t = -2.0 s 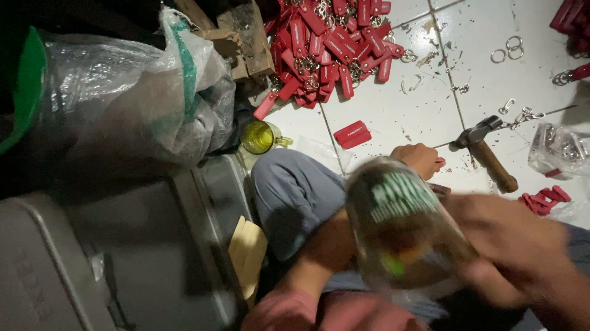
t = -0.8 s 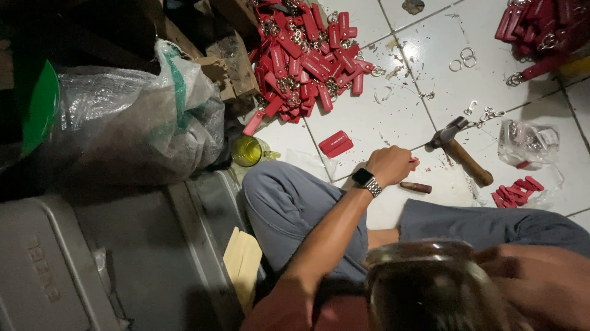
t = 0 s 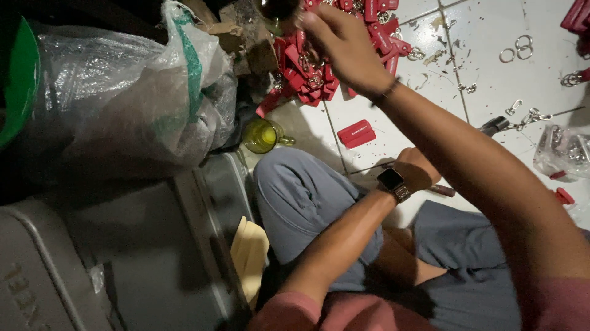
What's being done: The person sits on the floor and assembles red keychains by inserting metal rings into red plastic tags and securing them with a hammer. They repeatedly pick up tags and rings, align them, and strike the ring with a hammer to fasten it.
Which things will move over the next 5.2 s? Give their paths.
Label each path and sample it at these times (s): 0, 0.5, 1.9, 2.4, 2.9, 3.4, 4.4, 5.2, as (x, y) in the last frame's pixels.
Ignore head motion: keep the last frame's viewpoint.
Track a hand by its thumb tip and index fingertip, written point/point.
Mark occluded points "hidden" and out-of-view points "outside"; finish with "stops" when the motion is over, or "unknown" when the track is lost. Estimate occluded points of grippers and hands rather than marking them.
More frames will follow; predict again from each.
glass mug with dark drink: (277, 9) (233, 7) (242, 1) stops
red keychain tag: hidden hidden (448, 159) (460, 163) (459, 162) (458, 161) (443, 148) (444, 148)
narrow red strap: hidden hidden (480, 157) (468, 160) (468, 160) (466, 159) (462, 142) (461, 144)
left hand: (435, 166)/(428, 173) (420, 146)/(416, 152) (447, 162)/(453, 159) (455, 164)/(464, 160) (457, 167)/(465, 160) (457, 166)/(464, 160) (447, 151)/(450, 146) (444, 148)/(443, 146)
right hand: (302, 15)/(310, 43) (254, 15)/(265, 31) (499, 158)/(491, 155) (480, 155)/(478, 156) (480, 154)/(479, 154) (475, 156)/(477, 152) (486, 136)/(486, 133) (446, 62)/(443, 59)

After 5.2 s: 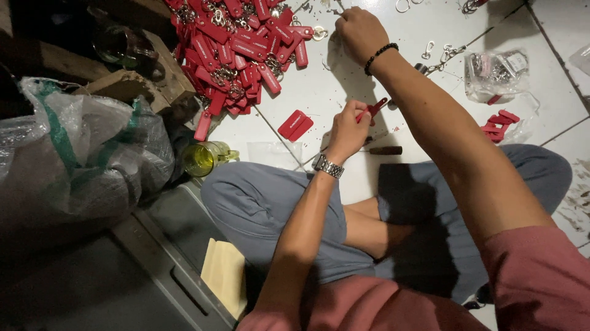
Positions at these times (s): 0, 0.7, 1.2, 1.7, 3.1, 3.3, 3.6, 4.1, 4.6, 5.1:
red keychain tag: (367, 113) (373, 110) (372, 117) (376, 125) (372, 120) (370, 121) (367, 119) (360, 117) stops
narrow red strap: (380, 104) (389, 99) (389, 104) (389, 116) (387, 114) (385, 115) (374, 117) (364, 116) stops
left hand: (366, 113)/(367, 111) (374, 112)/(376, 106) (376, 116)/(377, 110) (373, 131)/(379, 122) (372, 122)/(373, 120) (372, 123)/(373, 121) (366, 120)/(366, 116) (357, 118)/(354, 116) stops
right hand: (349, 31)/(345, 29) (385, 111)/(386, 107) (383, 112)/(386, 110) (381, 117)/(384, 119) (381, 118)/(382, 104) (379, 120)/(379, 107) (378, 114)/(377, 107) (369, 116)/(370, 114) stops

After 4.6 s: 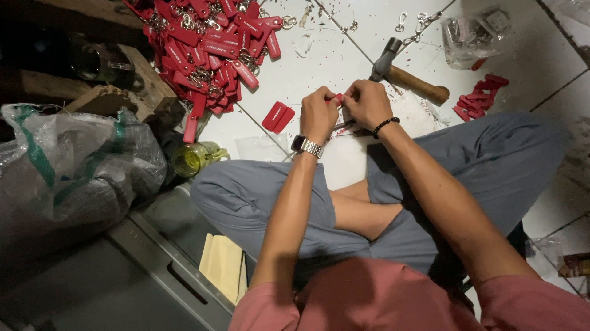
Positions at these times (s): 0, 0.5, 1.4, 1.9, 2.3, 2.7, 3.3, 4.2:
red keychain tag: (337, 98) (337, 99) (338, 99) (336, 100) (336, 99) (336, 106) (337, 113) (340, 117)

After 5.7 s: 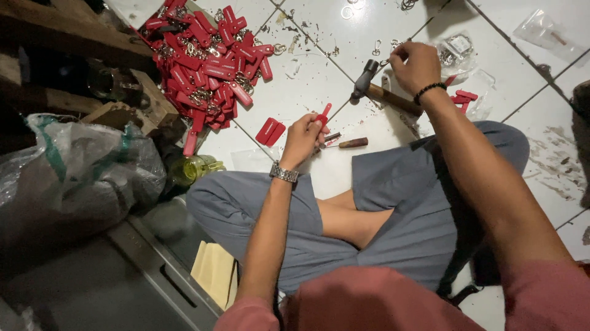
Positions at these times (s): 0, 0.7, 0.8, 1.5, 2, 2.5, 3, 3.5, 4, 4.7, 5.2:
red keychain tag: (321, 120) (321, 113) (321, 112) (324, 114) (326, 114) (319, 109) (317, 106) (324, 108) (335, 121) (333, 127) (331, 124)
narrow red strap: (327, 109) (329, 100) (329, 99) (331, 102) (334, 102) (324, 94) (322, 90) (330, 92) (345, 112) (337, 124) (336, 122)
metal swivel clasp: (377, 48) (358, 59) (347, 77) (338, 93) hidden hidden hidden hidden hidden hidden hidden
metal key ring: (348, 13) (348, 13) (348, 13) (348, 13) (348, 13) (348, 13) (349, 24) (335, 84) hidden hidden hidden
left hand: (319, 121)/(326, 126) (318, 110)/(325, 113) (318, 109)/(325, 110) (319, 112)/(328, 109) (322, 111)/(330, 111) (314, 107)/(323, 107) (314, 105)/(321, 105) (318, 108)/(325, 107) (330, 121)/(336, 121) (332, 125)/(336, 127) (329, 126)/(331, 126)
right hand: (390, 57)/(390, 59) (362, 56)/(364, 52) (351, 72)/(353, 67) (343, 89)/(344, 83) (337, 100)/(336, 94) (337, 94)/(333, 89) (353, 32)/(348, 23) (336, 86)/(334, 78) (341, 112)/(343, 107) (337, 123)/(338, 118) (336, 123)/(335, 119)

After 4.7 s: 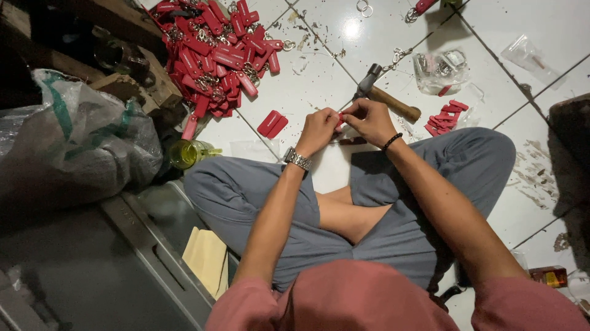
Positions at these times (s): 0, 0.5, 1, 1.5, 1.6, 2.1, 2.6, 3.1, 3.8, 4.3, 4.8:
red keychain tag: (339, 120) (337, 117) (329, 111) stops
narrow red strap: (343, 117) (342, 116) (335, 110) (331, 107) stops
left hand: (339, 117)/(341, 120) (335, 118)/(336, 119) (330, 110)/(331, 112) (325, 106)/(318, 106) stops
right hand: (343, 117)/(344, 112) (342, 116)/(341, 112) (338, 108)/(338, 107) (337, 109)/(340, 107) (337, 110)/(341, 107) (336, 111)/(340, 108) (340, 108)/(346, 104) (342, 111)/(339, 107) (341, 110)/(337, 105) (345, 104)/(344, 100) (337, 101)/(341, 101)

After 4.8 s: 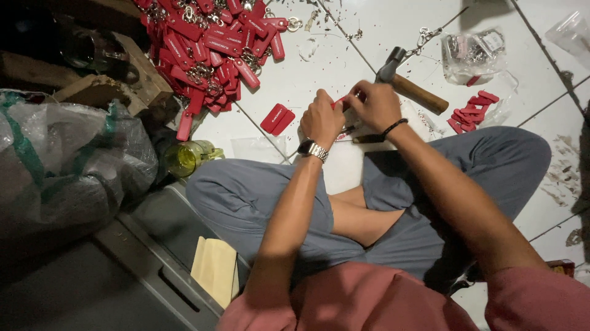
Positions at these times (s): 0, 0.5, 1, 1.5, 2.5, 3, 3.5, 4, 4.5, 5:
right hand: (350, 95)/(355, 94) (359, 33)/(354, 35) (352, 59)/(353, 62) (354, 104)/(350, 96) (345, 100)/(346, 97) (345, 103)/(349, 98) (342, 104)/(348, 101) (345, 102)/(353, 99) (344, 105)/(352, 101) (362, 98)/(359, 80)

